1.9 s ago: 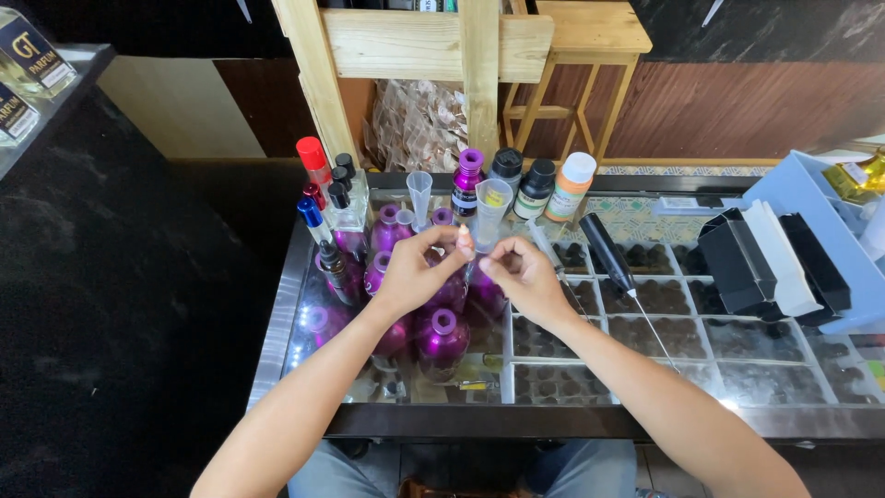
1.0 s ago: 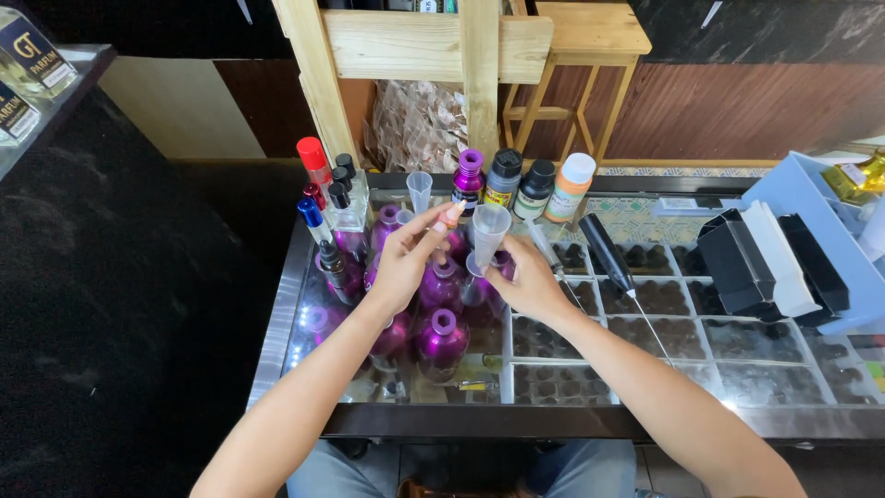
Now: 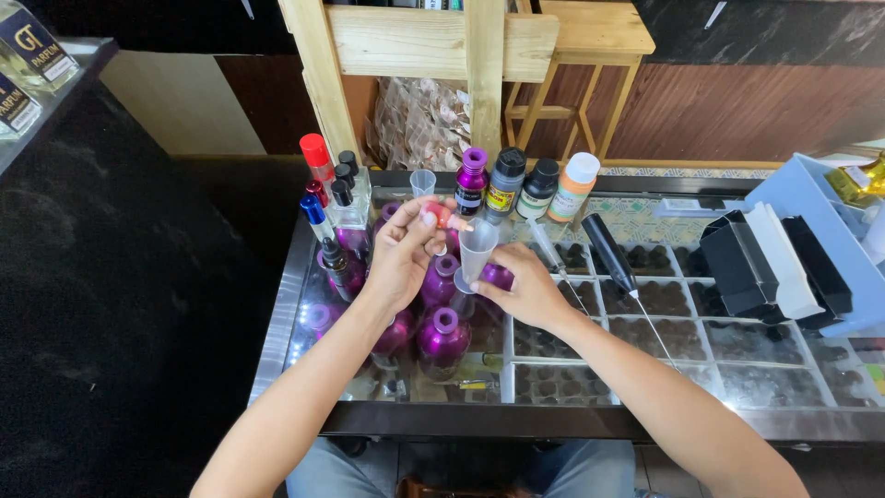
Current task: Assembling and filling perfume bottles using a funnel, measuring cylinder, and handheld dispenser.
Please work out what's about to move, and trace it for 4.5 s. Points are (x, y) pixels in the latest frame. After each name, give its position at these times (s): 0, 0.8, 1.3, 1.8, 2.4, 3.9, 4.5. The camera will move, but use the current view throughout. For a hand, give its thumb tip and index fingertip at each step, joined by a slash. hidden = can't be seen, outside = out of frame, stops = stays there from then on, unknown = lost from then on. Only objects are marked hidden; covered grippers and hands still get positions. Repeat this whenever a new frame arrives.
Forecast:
left hand: (433, 214)/(437, 196) (438, 221)/(443, 198) (438, 219)/(444, 195) (438, 216)/(444, 193) (439, 216)/(443, 194) (456, 227)/(456, 201) (437, 216)/(440, 193)

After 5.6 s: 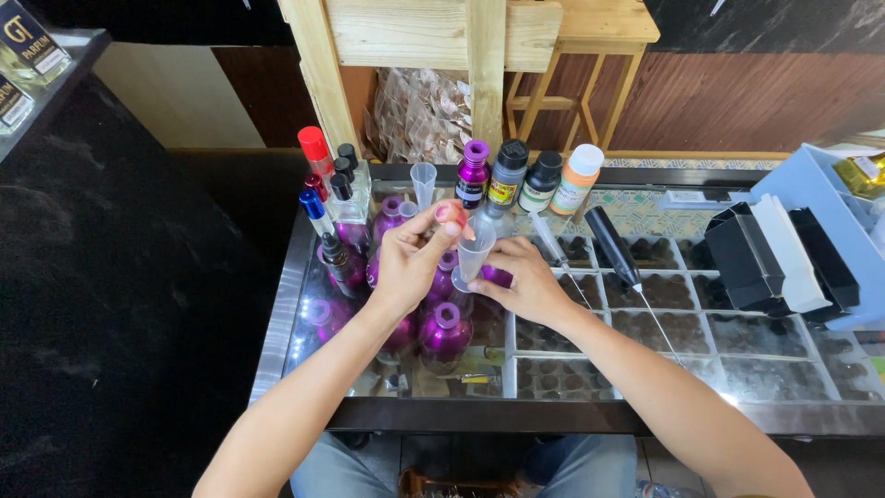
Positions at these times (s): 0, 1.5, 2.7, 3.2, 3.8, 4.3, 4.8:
small red dropper bottle: (456, 219) (434, 205) (453, 216) (456, 215) (432, 204) (438, 199) (444, 226)
large clear plastic measuring cylinder: (472, 253) (471, 251) (471, 253) (472, 253) (480, 243) (496, 224) (496, 223)
left hand: (463, 222)/(461, 197) (431, 206)/(432, 177) (457, 218)/(462, 196) (455, 218)/(458, 196) (428, 214)/(419, 203) (450, 216)/(440, 183) (455, 236)/(446, 215)
right hand: (471, 288)/(475, 271) (470, 286)/(474, 272) (471, 287)/(476, 273) (471, 287)/(476, 273) (476, 275)/(482, 262) (492, 260)/(498, 246) (492, 263)/(515, 243)

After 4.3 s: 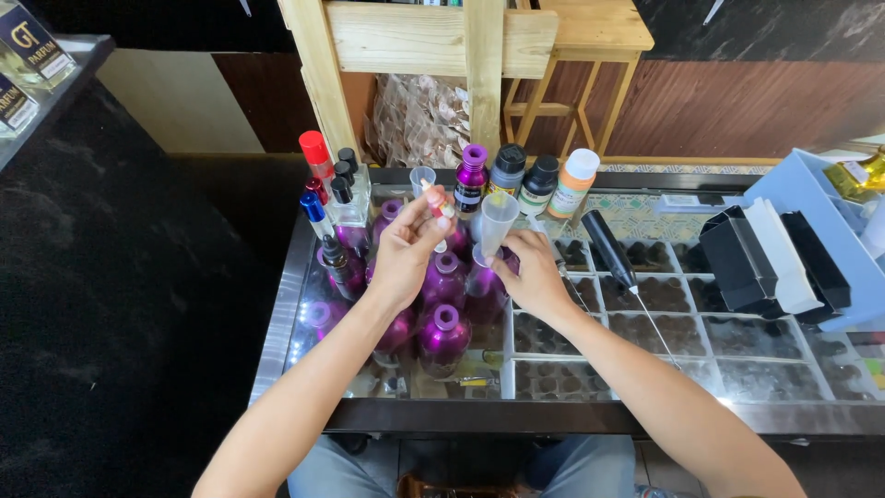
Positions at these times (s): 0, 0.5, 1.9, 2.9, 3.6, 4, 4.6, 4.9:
small red dropper bottle: (437, 202) (443, 228) (469, 243) (460, 256) (467, 250) (451, 233) (436, 231) (435, 235)
small white dropper cap: (440, 246) hidden hidden (494, 244) (472, 235) (454, 212) (442, 210) (442, 216)
large clear plastic measuring cylinder: (494, 227) (494, 226) (493, 206) stops
left hand: (448, 219)/(439, 187) (454, 239)/(445, 218) (483, 264)/(484, 235) (467, 276)/(470, 246) (476, 270)/(477, 243) (458, 242)/(452, 212) (433, 212)/(436, 211) (426, 208)/(442, 224)
right hand: (490, 263)/(496, 248) (490, 266)/(513, 246) (493, 250)/(484, 237) (496, 249)/(502, 234) (511, 242)/(502, 229) (519, 235)/(500, 231) (484, 258)/(483, 252) (482, 266)/(478, 259)

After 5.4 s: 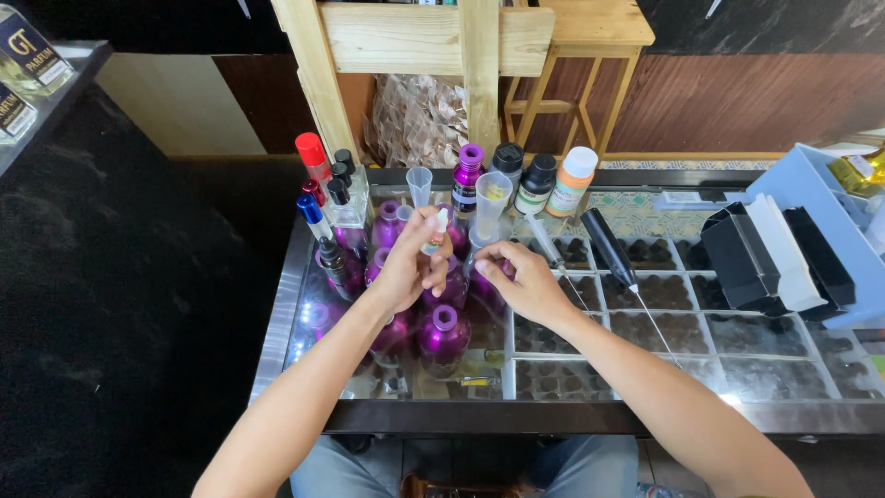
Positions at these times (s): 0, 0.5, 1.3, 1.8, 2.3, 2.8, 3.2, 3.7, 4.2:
small red dropper bottle: (433, 241) (435, 240) (435, 240) (433, 234) (447, 221) (431, 244) (420, 233) (422, 258) (392, 263)
small white dropper cap: (441, 220) (444, 220) (455, 230) (444, 224) (441, 227) (438, 230) (427, 225) (435, 245) (407, 257)
black handheld mixer with metal rod: (610, 249) (610, 249) (610, 249) (610, 249) (610, 249) (610, 249) (610, 249) (610, 249) (534, 205)
left hand: (433, 217)/(444, 222) (441, 219)/(446, 222) (456, 231)/(437, 218) (444, 222)/(458, 215) (460, 238)/(446, 219) (453, 237)/(438, 232) (437, 234)/(429, 227) (439, 266)/(436, 241) (403, 259)/(399, 256)
right hand: (481, 264)/(477, 259) (481, 262)/(477, 257) (482, 262)/(478, 259) (481, 260)/(476, 258) (483, 258)/(482, 260) (488, 255)/(490, 252) (549, 237)/(563, 232) (511, 245)/(522, 237) (532, 221)/(546, 201)

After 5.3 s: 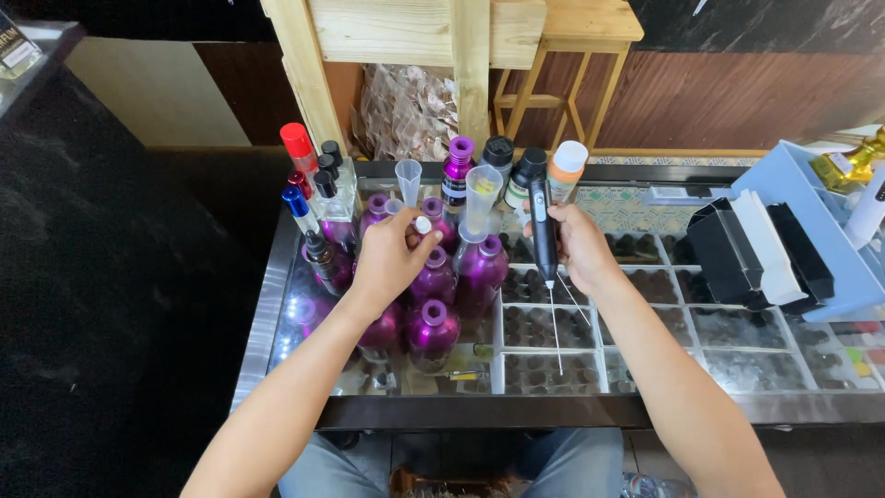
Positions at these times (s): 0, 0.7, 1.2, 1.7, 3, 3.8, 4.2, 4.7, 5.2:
small red dropper bottle: (418, 234) (396, 228) stops
small white dropper cap: (422, 224) (396, 217) stops
large clear plastic measuring cylinder: (478, 202) (478, 202) (478, 202) (478, 202) (433, 257) (446, 277) stops
black handheld mixer with metal rod: (543, 232) (538, 235) (544, 237) (556, 234) (583, 209) (547, 223) stops
left hand: (436, 239)/(426, 227) (405, 238)/(386, 239) (449, 251)/(433, 249) (485, 279)/(477, 245) (438, 234)/(462, 246) (461, 261)/(473, 268) stops
right hand: (551, 207)/(533, 209) (549, 208)/(530, 209) (551, 206)/(532, 207) (552, 206)/(533, 208) (616, 190)/(585, 191) (571, 204)/(545, 204) (569, 204)/(545, 201) stops

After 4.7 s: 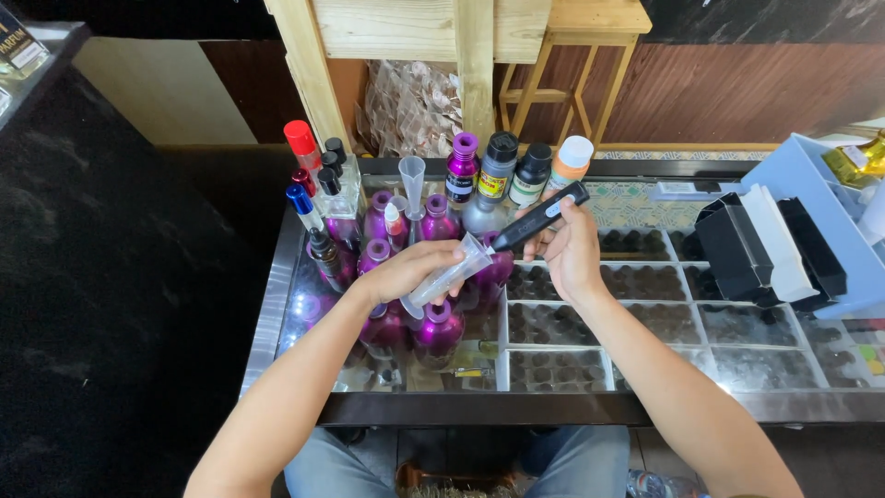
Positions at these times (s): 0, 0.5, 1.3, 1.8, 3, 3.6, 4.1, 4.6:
large clear plastic measuring cylinder: (448, 274) (447, 274) (448, 273) (448, 274) (450, 274) (452, 250) (457, 241) (455, 239)
black handheld mixer with metal rod: (539, 217) (539, 217) (537, 219) (535, 219) (538, 219) (578, 200) (584, 197) (541, 243)
left hand: (465, 256)/(471, 269) (466, 255)/(472, 269) (466, 257)/(475, 267) (466, 256)/(475, 266) (468, 255)/(474, 271) (463, 247)/(479, 221) (465, 250)/(474, 213) (469, 268)/(465, 231)
right hand: (567, 200)/(546, 198) (565, 200)/(548, 198) (562, 201)/(546, 200) (561, 202)/(546, 199) (563, 201)/(549, 200) (610, 186)/(591, 195) (620, 184)/(593, 193) (533, 210)/(524, 209)

